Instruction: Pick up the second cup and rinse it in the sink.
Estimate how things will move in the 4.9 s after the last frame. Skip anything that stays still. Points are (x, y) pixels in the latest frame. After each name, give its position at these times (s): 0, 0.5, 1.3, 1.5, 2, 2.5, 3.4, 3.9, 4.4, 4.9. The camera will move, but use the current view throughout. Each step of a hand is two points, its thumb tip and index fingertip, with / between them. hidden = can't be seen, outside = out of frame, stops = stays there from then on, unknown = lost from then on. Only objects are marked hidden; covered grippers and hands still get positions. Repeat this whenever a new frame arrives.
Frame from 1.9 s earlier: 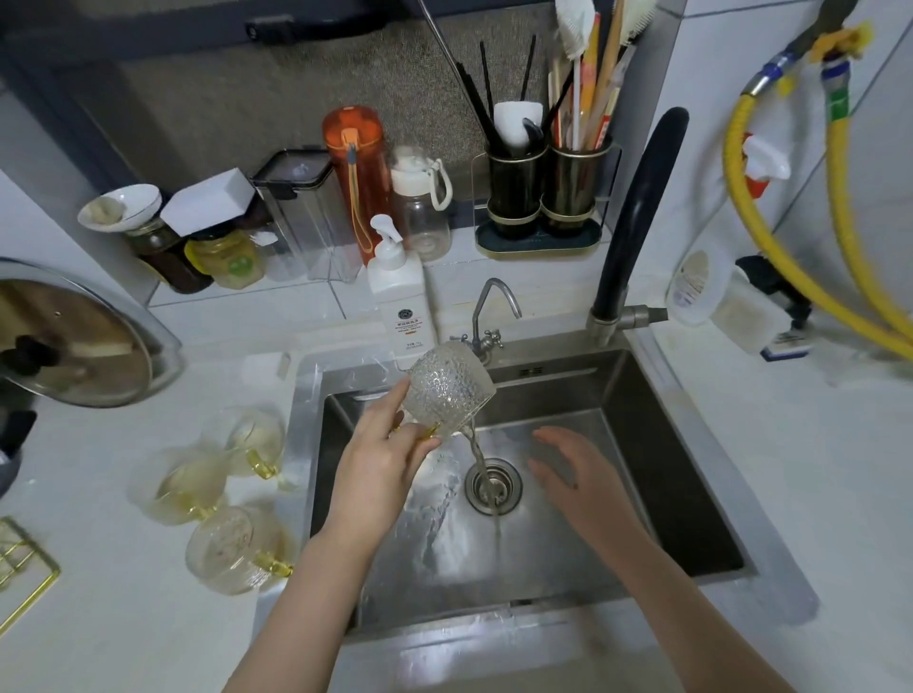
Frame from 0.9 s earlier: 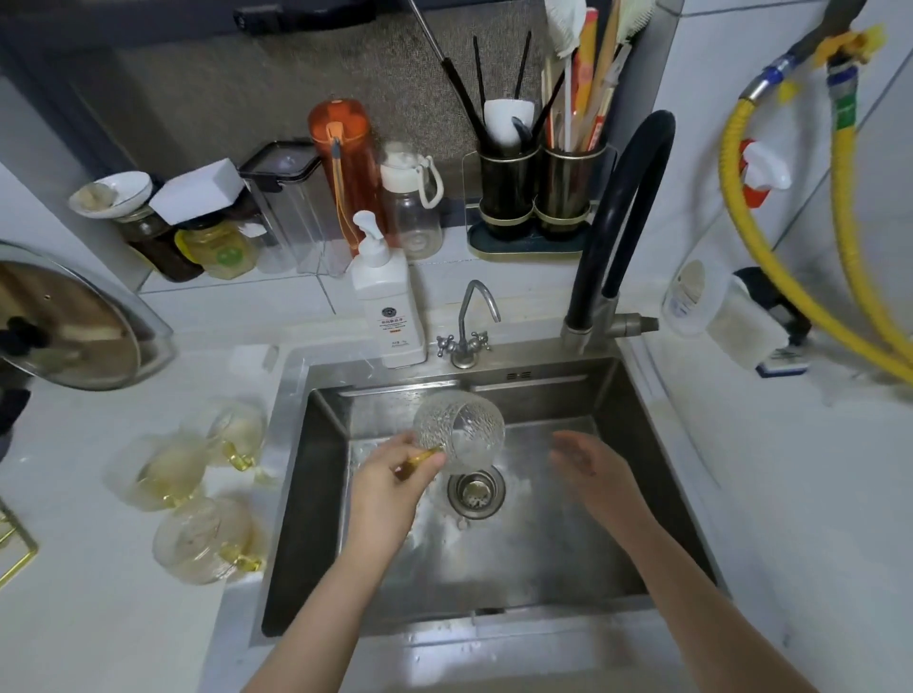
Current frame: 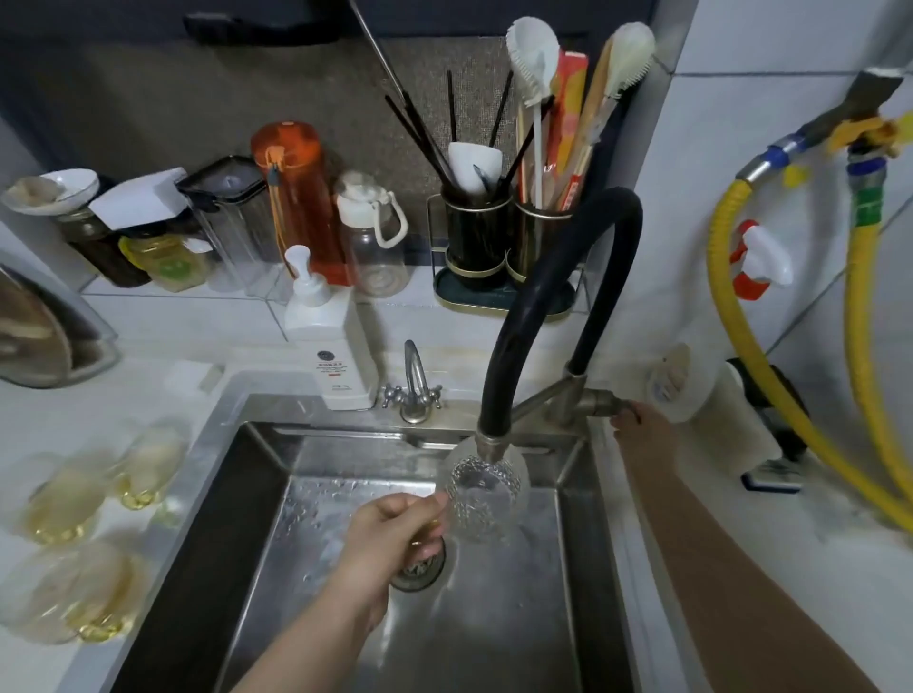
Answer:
textured glass cup with yellow handle: (482, 489) (463, 498) (462, 518) (490, 516) (474, 533) (486, 527) (451, 557) (468, 525) (464, 495) (471, 483)
left hand: (446, 498)/(440, 514) (429, 502)/(420, 521) (445, 529)/(445, 480) (465, 521)/(467, 472) (443, 502)/(457, 481) (457, 505)/(468, 480) (447, 508)/(413, 509) (451, 504)/(424, 483) (465, 471)/(449, 432) (449, 435)/(466, 445)
right hand: (619, 411)/(611, 416) (504, 513)/(518, 460) (453, 527)/(470, 490) (471, 542)/(502, 483) (459, 544)/(489, 499) (474, 535)/(498, 497) (463, 510)/(456, 522) (463, 516)/(508, 489) (472, 492)/(453, 484) (440, 508)/(442, 520)

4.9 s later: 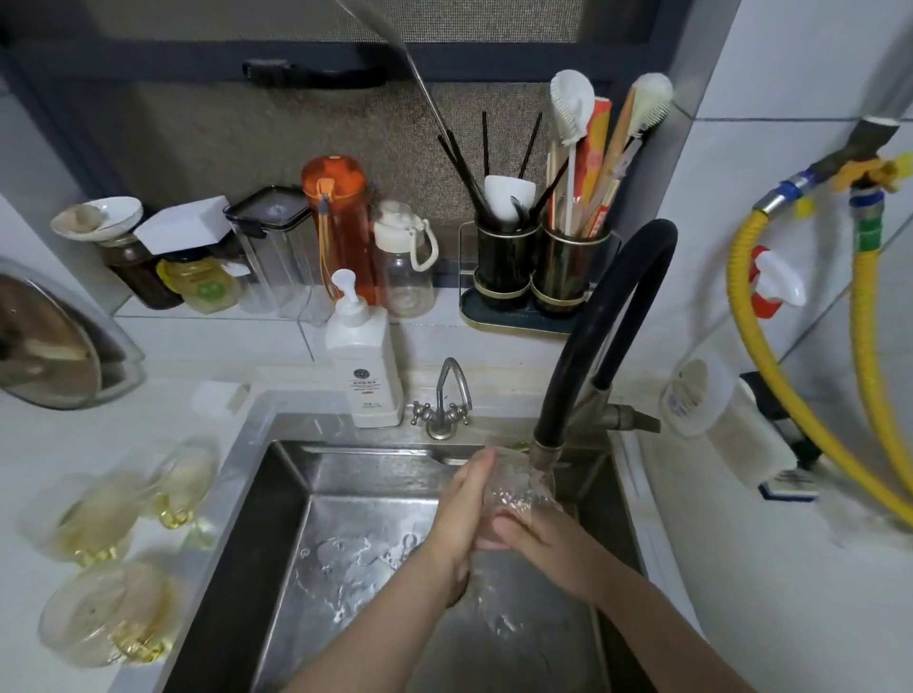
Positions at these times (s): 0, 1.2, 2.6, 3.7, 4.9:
textured glass cup with yellow handle: (515, 493) (511, 499) (508, 493) (496, 510) (462, 491)
left hand: (494, 447)/(506, 457) (510, 458)/(502, 441) (487, 448)/(506, 479) (478, 454)/(498, 483) (481, 467)/(457, 420)
right hand: (489, 517)/(487, 530) (507, 509)/(493, 513) (471, 536)/(460, 528) (472, 540)/(459, 506) (471, 532)/(481, 504)

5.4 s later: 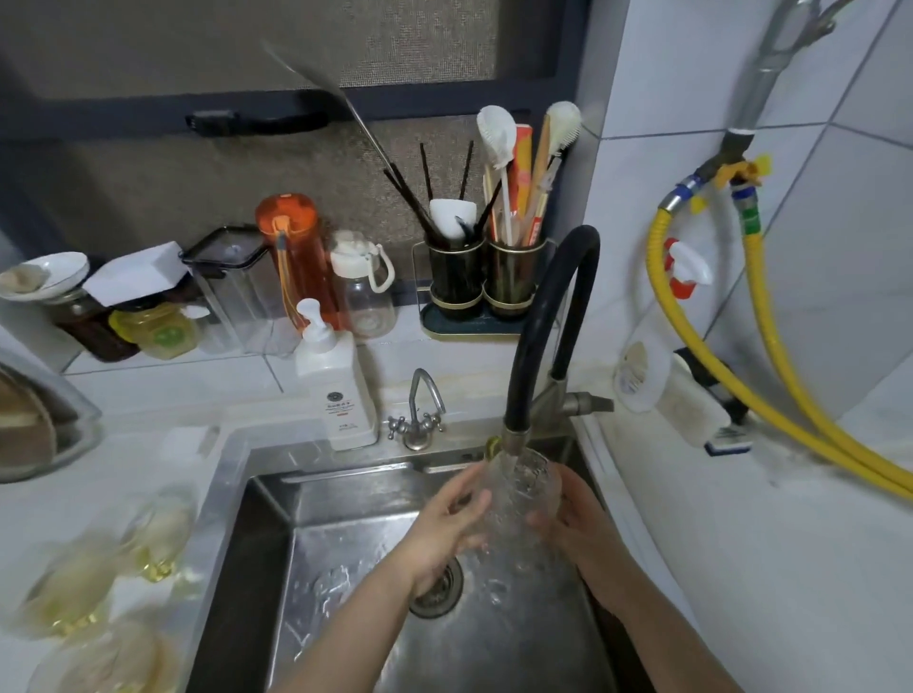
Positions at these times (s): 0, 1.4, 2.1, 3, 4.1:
textured glass cup with yellow handle: (519, 493) (524, 523) (547, 487) (473, 525) (302, 605)
left hand: (494, 496)/(489, 463) (479, 485)/(481, 493) (513, 474)/(508, 487) (461, 528)/(460, 518) (281, 618)/(256, 543)
right hand: (518, 517)/(526, 475) (532, 549)/(516, 475) (594, 444)/(604, 410) (474, 490)/(473, 477) outside/(343, 543)

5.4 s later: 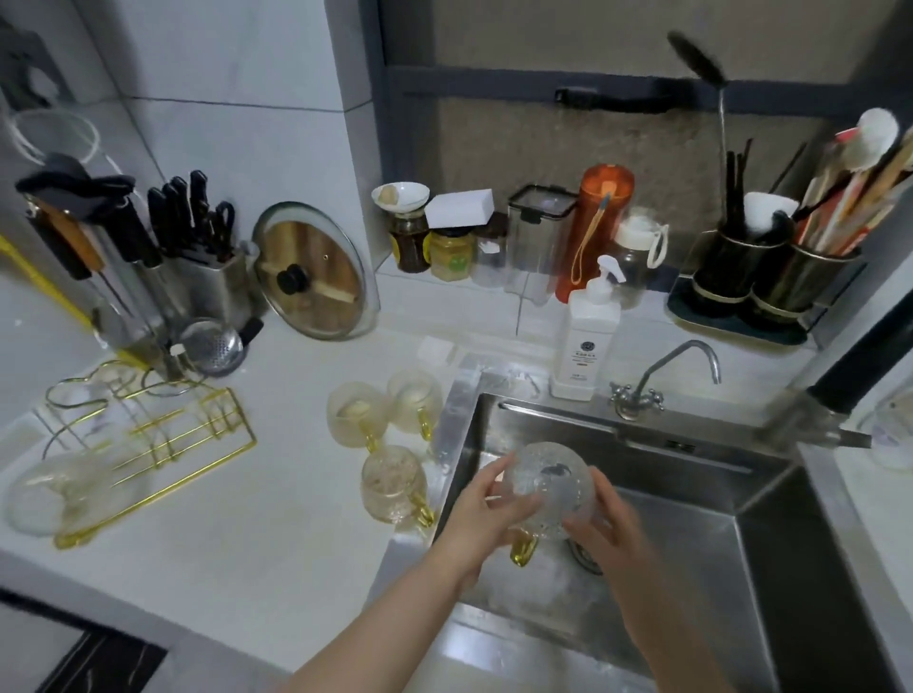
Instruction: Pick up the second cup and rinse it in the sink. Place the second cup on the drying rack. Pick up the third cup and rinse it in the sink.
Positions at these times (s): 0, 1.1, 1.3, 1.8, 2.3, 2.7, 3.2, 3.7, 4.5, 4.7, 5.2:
textured glass cup with yellow handle: (548, 490) (123, 446) (140, 455) (147, 453) (149, 453) (149, 453) (149, 453) (149, 453) hidden hidden hidden
textured glass cup with yellow handle: (394, 484) (394, 484) (394, 484) (394, 484) (394, 484) (394, 484) (396, 483) (407, 486) (659, 558) (703, 558) (763, 548)
left hand: (548, 500)/(523, 456) (105, 458)/(87, 456) (115, 476)/(105, 472) (117, 471)/(120, 482) (136, 485)/(139, 493) (242, 488)/(229, 479) (389, 501)/(390, 454) (401, 501)/(385, 451) (556, 539)/(563, 524) (594, 533)/(599, 519) (672, 551)/(686, 542)
right hand: (552, 513)/(570, 470) (146, 446)/(139, 428) (157, 449)/(152, 427) (168, 440)/(178, 420) (191, 462)/(204, 438) (288, 447)/(283, 426) (406, 491)/(417, 469) (422, 500)/(417, 499) (674, 573)/(676, 572) (721, 574)/(720, 576) (795, 617)/(790, 593)

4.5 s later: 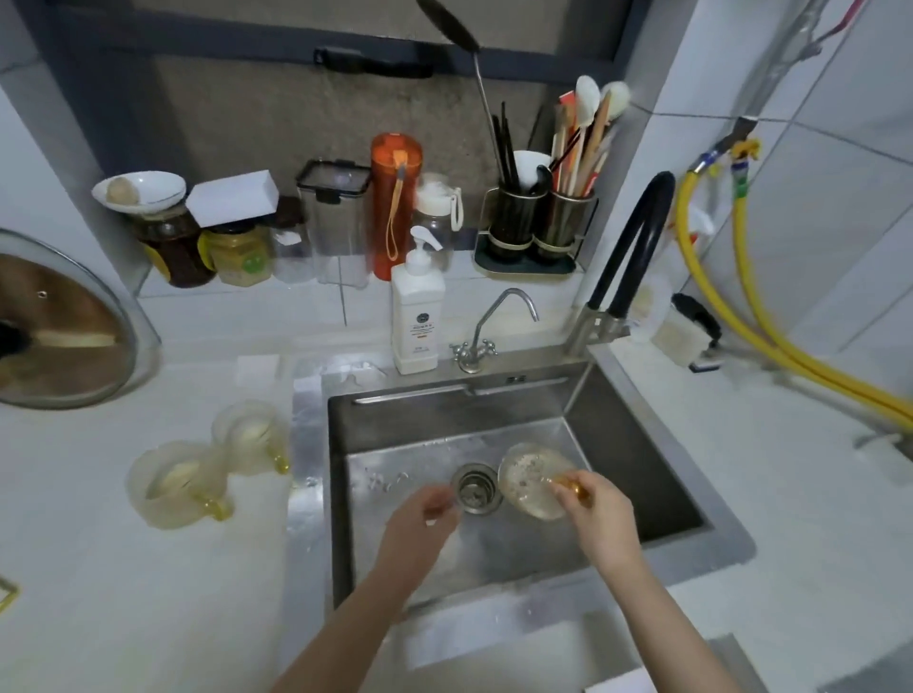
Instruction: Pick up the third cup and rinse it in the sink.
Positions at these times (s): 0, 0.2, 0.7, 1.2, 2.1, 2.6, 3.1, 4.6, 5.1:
textured glass cup with yellow handle: (536, 480) (563, 464) (590, 436) (606, 414) (605, 423) (577, 407) (575, 392) (585, 394) (569, 410)
metal faucet handle: (615, 330) (615, 330) (615, 330) (615, 330) (615, 330) (615, 330) (611, 329) (631, 321) (631, 321)
left hand: (457, 509)/(460, 493) (486, 486)/(485, 472) (545, 469)/(553, 458) (553, 462)/(552, 453) (574, 457)/(556, 417) (625, 417)/(602, 370) (633, 392)/(584, 350) (609, 409)/(596, 368) (597, 415)/(577, 376)
right hand: (554, 487)/(555, 486) (583, 470)/(582, 472) (627, 475)/(621, 459) (654, 464)/(641, 444) (655, 428)/(650, 422) (635, 384)/(623, 393) (623, 334)/(617, 344) (628, 394)/(630, 400) (623, 405)/(621, 401)

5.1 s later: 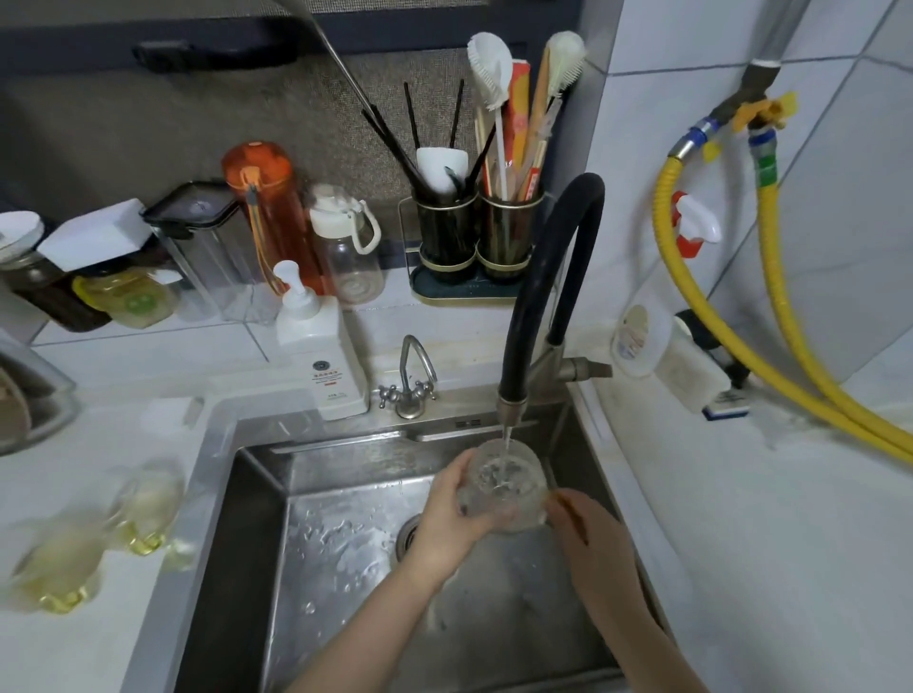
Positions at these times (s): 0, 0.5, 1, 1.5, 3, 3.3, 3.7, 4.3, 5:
textured glass cup with yellow handle: (504, 484) (487, 476) (483, 496) (445, 505) (544, 484) (517, 472) (510, 487) (492, 480) (490, 480)
left hand: (511, 514)/(490, 455) (495, 493)/(468, 444) (490, 487)/(464, 453) (460, 474)/(447, 448) (518, 472)/(520, 445) (488, 448)/(494, 434) (477, 455)/(483, 443) (459, 455)/(467, 446) (458, 457)/(461, 456)
right hand: (546, 503)/(544, 498) (535, 482)/(531, 484) (531, 498)/(518, 516) (487, 515)/(475, 528) (578, 508)/(576, 502) (556, 485)/(552, 482) (547, 496)/(543, 493) (527, 491)/(521, 488) (531, 496)/(522, 489)

